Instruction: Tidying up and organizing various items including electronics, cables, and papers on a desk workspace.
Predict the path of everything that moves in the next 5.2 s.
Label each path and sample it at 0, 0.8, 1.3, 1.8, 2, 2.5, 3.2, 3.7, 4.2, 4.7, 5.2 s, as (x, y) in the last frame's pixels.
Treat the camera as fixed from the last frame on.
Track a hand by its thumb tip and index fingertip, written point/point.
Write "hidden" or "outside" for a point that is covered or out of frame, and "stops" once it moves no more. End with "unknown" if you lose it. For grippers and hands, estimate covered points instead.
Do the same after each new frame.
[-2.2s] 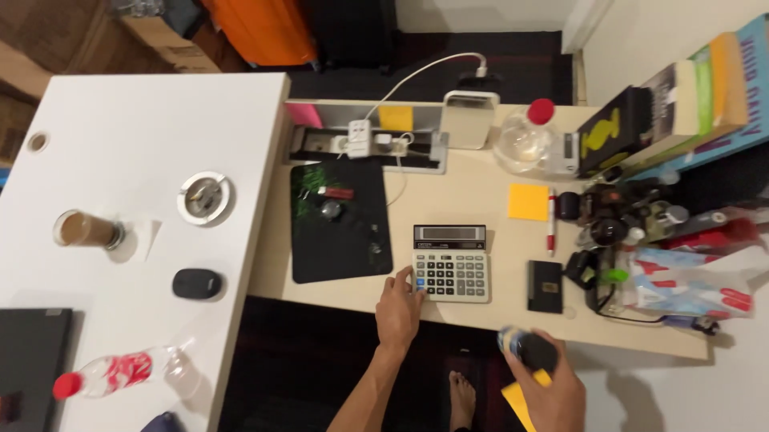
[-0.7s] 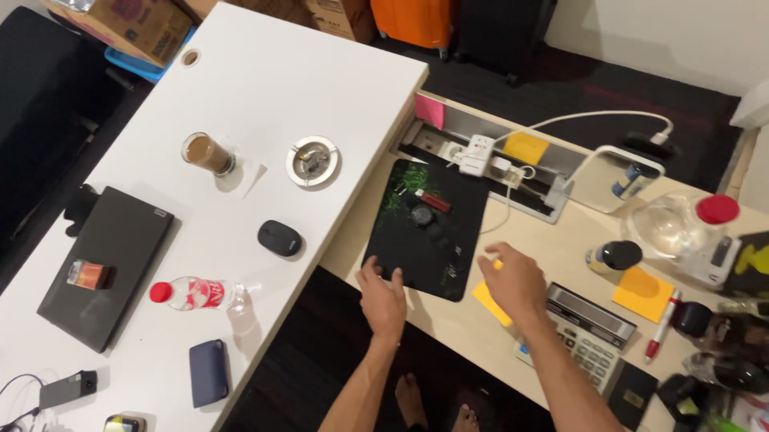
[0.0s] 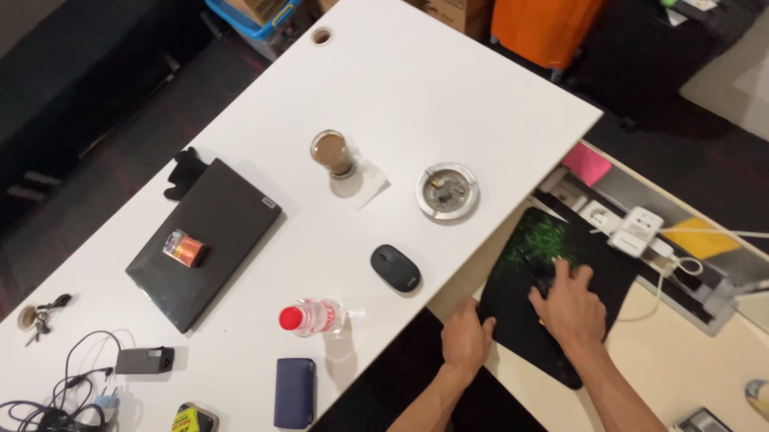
yellow sticky note: (559, 339) (491, 268) (497, 214) (563, 165) (546, 215) (418, 286) (587, 300) (589, 369) (600, 374) (472, 331) (457, 325)
black and green mouse pad: (553, 294) (517, 267) (517, 267) (517, 267) (517, 267) (517, 267) (517, 267) (557, 279) (563, 266) (383, 293) (343, 288)
black wristwatch: (595, 322) (595, 322) (595, 322) (595, 322) (595, 322) (595, 322) (595, 322) (587, 331) (614, 328) (587, 355) (587, 355)
red lighter: (611, 320) (611, 320) (611, 320) (611, 320) (611, 320) (611, 320) (611, 320) (619, 325) (626, 329) (632, 343) (632, 343)
round metal ashtray: (447, 192) (447, 192) (460, 172) (515, 123) stops
water bottle with red cap and label: (315, 317) (315, 317) (315, 317) (315, 317) (316, 334) (278, 300) (224, 269) stops
black wireless mouse: (395, 268) (395, 268) (395, 268) (395, 268) (395, 268) (412, 255) (479, 188) stops
left hand: (489, 320)/(473, 305) (396, 300)/(403, 296) (387, 278)/(394, 275) unknown
right hand: (533, 292)/(560, 264) (480, 228)/(475, 240) (488, 184)/(484, 194) (551, 135)/(558, 150) (522, 179)/(540, 184) (403, 273)/(431, 244) (577, 252)/(591, 251) (594, 327)/(609, 340) (598, 339)/(624, 334) (440, 289)/(467, 275) (436, 285)/(443, 292)

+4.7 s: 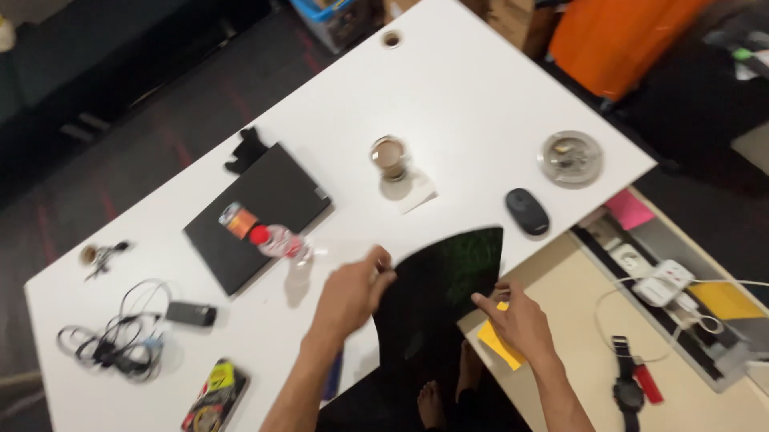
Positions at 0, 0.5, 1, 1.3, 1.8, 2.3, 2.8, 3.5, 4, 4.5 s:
yellow sticky note: (500, 341) (480, 333) (481, 327) (481, 327) (477, 325) (526, 271) (384, 341) (425, 381) hidden hidden
black and green mouse pad: (435, 294) (392, 279) (391, 284) (394, 283) (395, 282) (398, 281) (401, 277) (393, 277) stops
black wireless mouse: (526, 211) (526, 211) (526, 211) (526, 211) (526, 211) (526, 211) (386, 296) (364, 300) stops
white tissue scrap: hidden hidden hidden hidden hidden hidden hidden (377, 403) (471, 351) (458, 297)
left hand: (394, 275)/(387, 266) (324, 270)/(314, 263) (318, 281)/(309, 282) (319, 281)/(310, 283) (319, 280)/(310, 283) (317, 281)/(308, 283) (315, 280)/(308, 283) (357, 352)/(362, 340) (465, 353)/(473, 340) (458, 293)/(475, 298)
right hand: (477, 298)/(502, 289) (471, 293)/(476, 300) (470, 289)/(479, 294) (472, 288)/(483, 293) (471, 284)/(479, 290) (517, 236)/(563, 214) (378, 312)/(407, 289) (442, 322)/(430, 326) (486, 315)/(480, 311) (463, 346)/(467, 293)

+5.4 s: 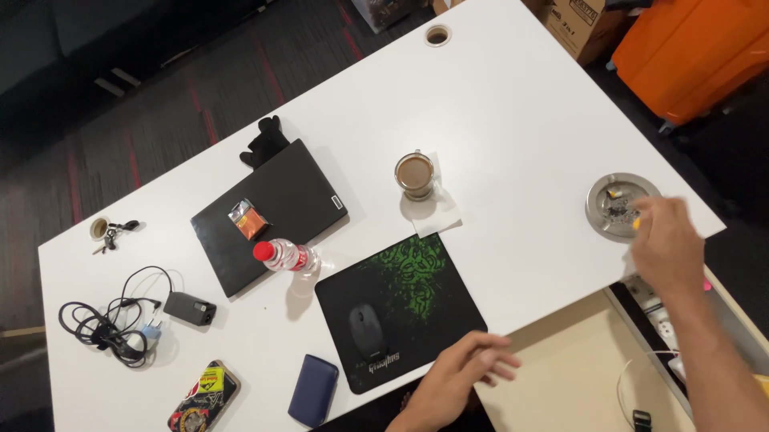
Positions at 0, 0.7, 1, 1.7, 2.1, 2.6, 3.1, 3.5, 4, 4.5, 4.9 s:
yellow sticky note: (637, 223) (617, 204) stops
black case with stickers: (203, 400) (203, 400) (203, 400) (203, 400) (203, 400) (230, 388) outside outside outside outside outside
left hand: (491, 352)/(507, 344) (437, 358)/(450, 352) (420, 370)/(433, 363) (227, 416)/(237, 403) outside/(133, 400) (221, 422)/(193, 379) outside outside outside outside outside
right hand: (646, 213)/(637, 208) (622, 199)/(641, 186) (512, 201)/(512, 189) (296, 312)/(304, 315) (230, 358)/(233, 347) (256, 429)/(260, 413) outside outside outside outside outside

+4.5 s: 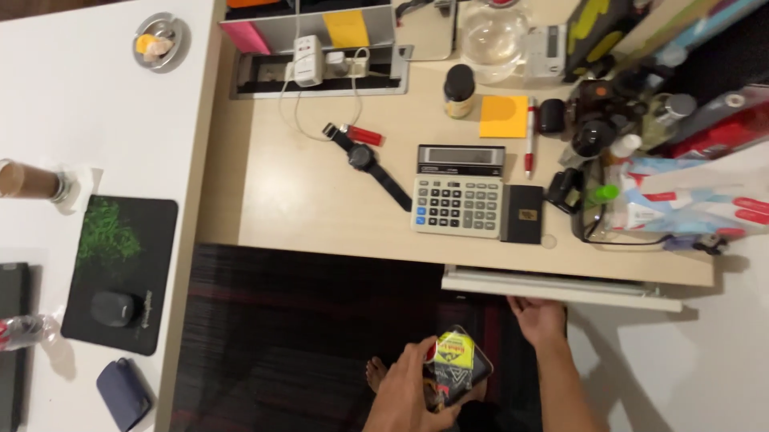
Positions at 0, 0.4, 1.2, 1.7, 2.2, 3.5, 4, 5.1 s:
red lighter: (364, 136) (364, 136) (364, 136) (364, 136) (368, 123) (689, 265) (684, 263) hidden
black case with stickers: (454, 366) (515, 325) (545, 303) hidden hidden hidden hidden hidden
white desk drawer: (560, 292) (558, 362) (560, 351) (561, 298) hidden hidden hidden hidden
left hand: (462, 406)/(434, 338) (504, 362)/(503, 293) (511, 312)/(538, 286) (357, 196)/(361, 173) (358, 124)/(361, 119) (510, 285)/(519, 279) (502, 282)/(506, 281) (310, 328)/(320, 318)
right hand: (540, 287)/(534, 284) (548, 349)/(539, 344) (556, 346)/(539, 343) (540, 316)/(548, 308) (523, 287)/(522, 279) (681, 277)/(705, 276) (663, 262)/(678, 274) (384, 328)/(389, 325)

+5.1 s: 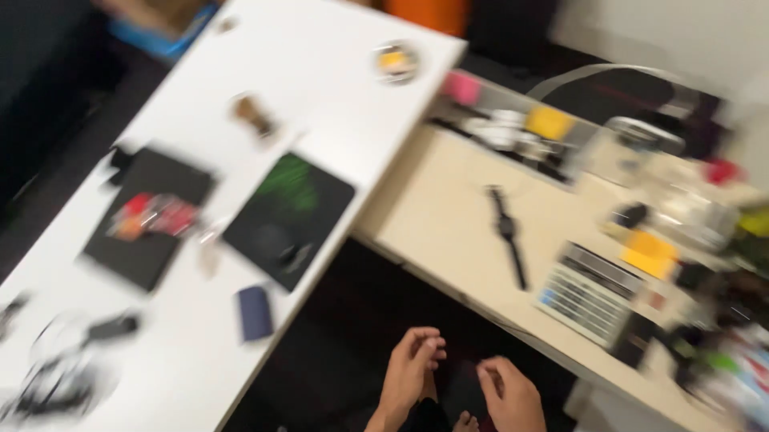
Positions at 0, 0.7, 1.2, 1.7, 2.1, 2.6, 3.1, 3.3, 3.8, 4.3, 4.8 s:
navy blue wallet: (254, 313) (244, 317) (319, 338) (477, 363) (490, 322) (487, 289) hidden hidden hidden hidden hidden
left hand: (431, 342)/(436, 337) (193, 405)/(195, 397) (307, 337)/(306, 331) (469, 364)/(460, 351) (439, 404)/(434, 391) outside/(392, 425) (329, 364)/(334, 355) (244, 331)/(243, 321) (50, 408)/(13, 414) outside outside
right hand: (484, 372)/(486, 371) (216, 352)/(232, 291) (310, 357)/(306, 323) (485, 379)/(485, 377) (481, 333)/(481, 329) (489, 285)/(478, 291) (363, 322)/(365, 317) (275, 281)/(281, 258) (185, 345)/(173, 342) (94, 358)/(76, 349) outside

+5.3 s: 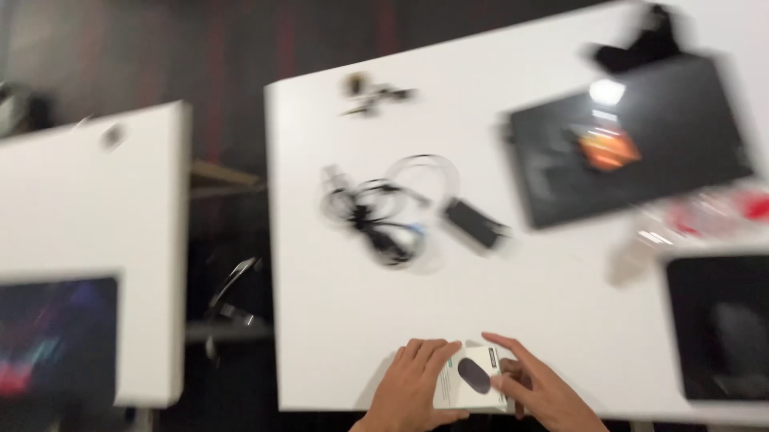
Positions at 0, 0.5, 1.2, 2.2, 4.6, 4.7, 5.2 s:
white and teal mouse box: (470, 378) outside hidden hidden hidden hidden hidden
black laptop: (625, 142) (625, 142) (625, 142) (625, 142) (465, 352) (467, 345) (479, 313)
left hand: (465, 419)/(455, 346) outside outside (531, 253)/(532, 229) (375, 377)/(372, 366) (380, 349)/(376, 339) (399, 303)/(376, 303)
right hand: (491, 373)/(485, 337) outside outside outside (537, 346)/(540, 331) (543, 345)/(549, 335) (560, 313)/(578, 313)

